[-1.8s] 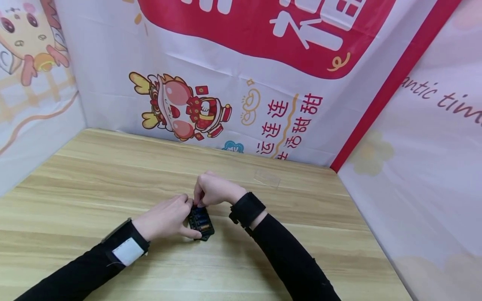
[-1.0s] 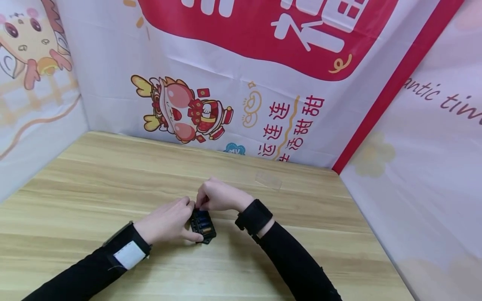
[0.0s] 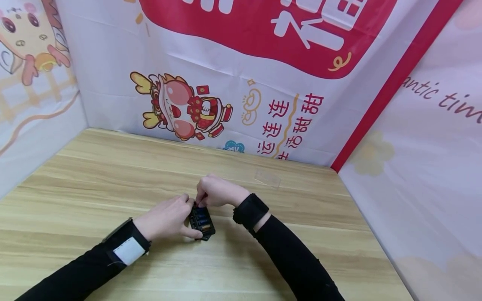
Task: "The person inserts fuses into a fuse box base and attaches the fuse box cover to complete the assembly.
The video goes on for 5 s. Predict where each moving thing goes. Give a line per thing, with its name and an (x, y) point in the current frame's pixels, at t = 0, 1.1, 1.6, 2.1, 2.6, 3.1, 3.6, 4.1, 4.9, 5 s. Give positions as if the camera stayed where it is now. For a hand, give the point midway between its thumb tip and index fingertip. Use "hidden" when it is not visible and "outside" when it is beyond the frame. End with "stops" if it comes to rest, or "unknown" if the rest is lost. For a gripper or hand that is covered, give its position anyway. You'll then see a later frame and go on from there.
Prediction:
right hand: (195, 204) (204, 193) (218, 190) (224, 186) (225, 187) (223, 192) (221, 197) stops

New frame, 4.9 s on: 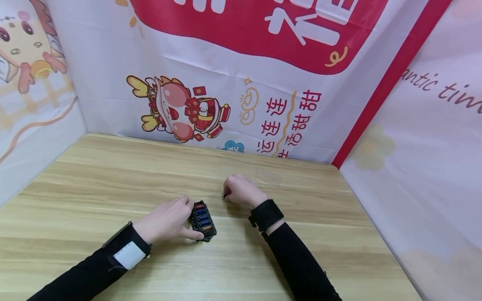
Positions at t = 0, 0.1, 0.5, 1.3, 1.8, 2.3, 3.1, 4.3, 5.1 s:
blue blade fuse: (224, 197) (224, 197) (225, 198) (224, 197) (223, 197) (223, 192) (222, 190) (198, 197) (197, 199)
right hand: (222, 197) (222, 197) (223, 197) (223, 197) (223, 196) (221, 192) (220, 191) (196, 197) (194, 199)

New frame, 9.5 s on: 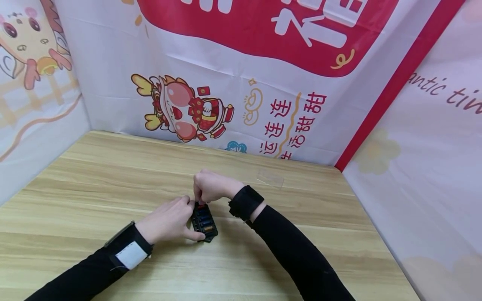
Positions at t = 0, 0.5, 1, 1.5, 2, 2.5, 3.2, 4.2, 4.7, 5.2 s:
right hand: (196, 201) (196, 202) (196, 202) (197, 200) (196, 202) (196, 202) (200, 199) (275, 174) (274, 181) (270, 181)

